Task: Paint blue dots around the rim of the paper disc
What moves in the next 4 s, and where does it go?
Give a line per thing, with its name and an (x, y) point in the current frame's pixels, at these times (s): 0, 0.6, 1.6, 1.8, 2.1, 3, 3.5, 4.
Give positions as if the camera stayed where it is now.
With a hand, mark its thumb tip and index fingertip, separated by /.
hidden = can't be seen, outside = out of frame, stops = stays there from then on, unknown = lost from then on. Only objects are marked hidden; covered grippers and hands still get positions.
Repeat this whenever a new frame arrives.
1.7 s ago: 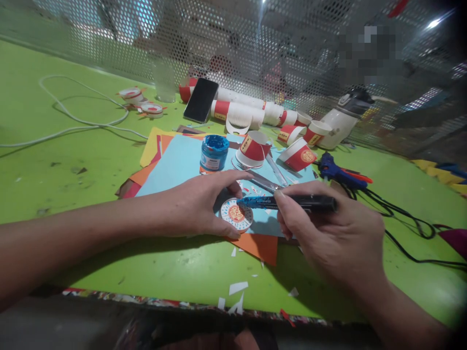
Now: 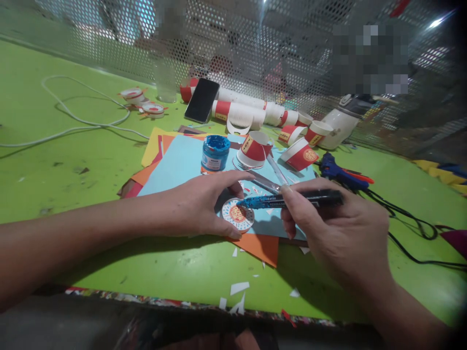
black pen with blue-stained tip: (290, 200) (288, 200) (287, 198) (286, 199) (284, 199) (297, 197) (284, 201) (280, 200)
right hand: (283, 188)/(284, 204) (281, 191)/(281, 205) (282, 191)/(280, 201) (280, 191)/(279, 201) (279, 193)/(278, 203) (291, 188)/(288, 201) (278, 195)/(277, 202) (269, 195)/(274, 203)

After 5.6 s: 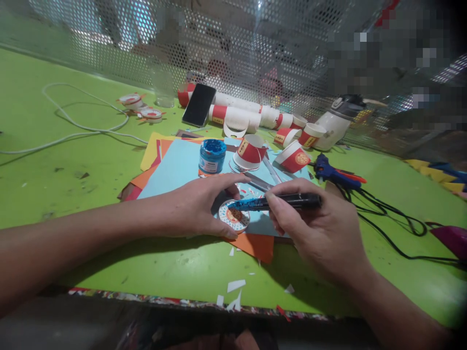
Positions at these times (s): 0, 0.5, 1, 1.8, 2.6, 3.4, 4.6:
black pen with blue-stained tip: (274, 203) (337, 168) (348, 155) (324, 154) (229, 136) (222, 132) (280, 138)
small jar of blue paint: (212, 157) (212, 157) (212, 157) (212, 157) (212, 157) hidden (230, 157)
left hand: (237, 235)/(255, 183) (238, 232)/(245, 177) (229, 235)/(244, 174) (233, 244)/(245, 186) (236, 239)/(248, 199) unknown
right hand: (270, 197)/(269, 203) (333, 162)/(327, 154) (335, 157)/(333, 138) (314, 152)/(308, 143) (221, 125)/(223, 127) (210, 122)/(214, 120) (283, 139)/(275, 139)

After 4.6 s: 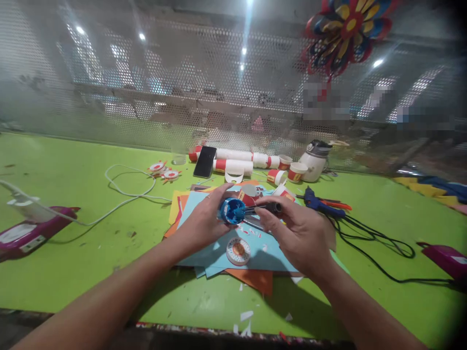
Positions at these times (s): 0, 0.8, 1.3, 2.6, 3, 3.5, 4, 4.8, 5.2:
black pen with blue-stained tip: (257, 209) (257, 213) (268, 214) (263, 220) (262, 216) (266, 216) (260, 214) (263, 217) (265, 221)
small jar of blue paint: (232, 212) (238, 220) (241, 226) (234, 226) (232, 223) stops
left hand: (236, 224)/(235, 186) (238, 236)/(245, 196) (240, 241)/(250, 201) (238, 244)/(238, 218) (237, 241)/(236, 214) (240, 242)/(237, 215) (236, 237)/(239, 212) (235, 237)/(247, 194) (234, 235)/(244, 191)
right hand: (258, 210)/(255, 209) (254, 211)/(253, 215) (266, 212)/(266, 213) (261, 220)/(262, 222) (262, 204)/(267, 223) (265, 208)/(271, 220) (262, 200)/(268, 221) (264, 207)/(268, 226) (263, 217)/(271, 229)

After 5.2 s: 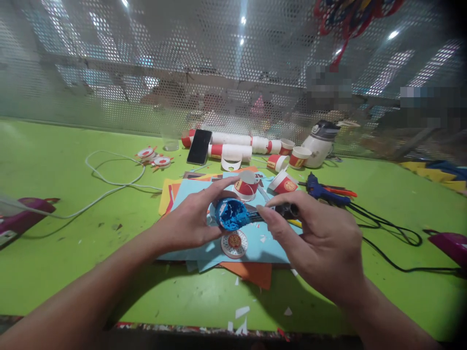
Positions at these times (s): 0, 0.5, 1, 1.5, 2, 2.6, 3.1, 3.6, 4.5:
black pen with blue-stained tip: (264, 214) (261, 210) (260, 212) (264, 210) (260, 216) (262, 202) (258, 213) (263, 203) (250, 213)
small jar of blue paint: (230, 214) (229, 213) (229, 215) (227, 216) (230, 217) (231, 219) (230, 222) stops
left hand: (229, 228)/(241, 179) (230, 231)/(239, 182) (233, 233)/(239, 182) (230, 233)/(241, 184) (229, 231)/(242, 188) (235, 236)/(240, 188) (237, 241)/(239, 197) (236, 243)/(238, 203) (233, 245)/(243, 203)
right hand: (262, 210)/(271, 223) (261, 198)/(267, 218) (261, 202)/(261, 215) (262, 207)/(264, 208) (259, 218)/(262, 224) (261, 190)/(268, 214) (253, 205)/(252, 212) (255, 198)/(256, 204) (243, 213)/(242, 217)

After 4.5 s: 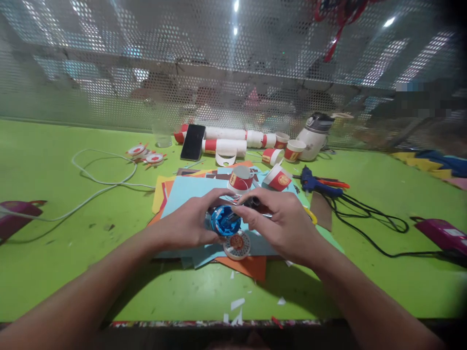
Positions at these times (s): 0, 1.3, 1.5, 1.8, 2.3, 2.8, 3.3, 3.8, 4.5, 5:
black pen with blue-stained tip: (241, 209) (240, 208) (236, 205) (229, 187) (210, 173) (207, 175) stops
small jar of blue paint: (225, 221) (219, 213) (218, 210) (212, 199) (197, 193) stops
clear plastic cup: (163, 132) (163, 132) (163, 132) (163, 132) (163, 132) (163, 132) (163, 132) (162, 137) (176, 155) (180, 172)
left hand: (228, 240)/(237, 198) (222, 233)/(229, 191) (221, 230)/(226, 189) (219, 218)/(218, 181) (207, 201)/(202, 172) (189, 180)/(185, 158) (160, 124)/(154, 124) (166, 125)/(161, 123) (178, 168)/(174, 149) (173, 184)/(183, 163)
right hand: (236, 209)/(235, 213) (243, 206)/(235, 194) (241, 200)/(236, 190) (253, 179)/(245, 182) (247, 188)/(242, 189) (246, 193)/(240, 197) (242, 200)/(236, 204) (245, 204)/(238, 200) (233, 201)/(228, 208) (235, 201)/(230, 207)

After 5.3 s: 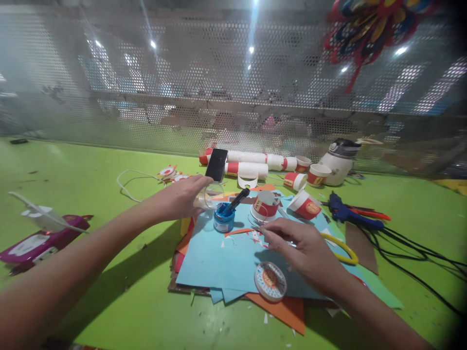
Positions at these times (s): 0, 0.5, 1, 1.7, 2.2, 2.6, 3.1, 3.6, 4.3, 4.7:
black pen with blue-stained tip: (237, 200) (237, 200) (237, 200) (237, 200) (237, 200) (237, 200) (237, 200) (237, 200) (237, 200) (253, 213)
small jar of blue paint: (224, 218) (224, 218) (224, 218) (224, 218) (224, 218) (224, 218) (224, 218) (224, 218) (223, 217) (234, 220)
clear plastic cup: (209, 195) (212, 196) (213, 196) (213, 197) (213, 196) (188, 150) (188, 156) (191, 153) stops
left hand: (199, 206)/(212, 185) (199, 205)/(214, 187) (199, 203)/(214, 189) (196, 202)/(215, 191) (201, 207)/(216, 188) (193, 146)/(189, 140) (192, 145)/(187, 143) (204, 141)/(201, 139) (229, 228)/(226, 191) (230, 235)/(241, 195)
right hand: (265, 232)/(259, 238) (265, 232)/(259, 238) (265, 233)/(259, 238) (266, 235)/(261, 241) (266, 234)/(260, 239) (266, 231)/(262, 239) (269, 235)/(263, 239) (270, 237)/(264, 240) (261, 210)/(258, 212) (246, 215)/(243, 209)

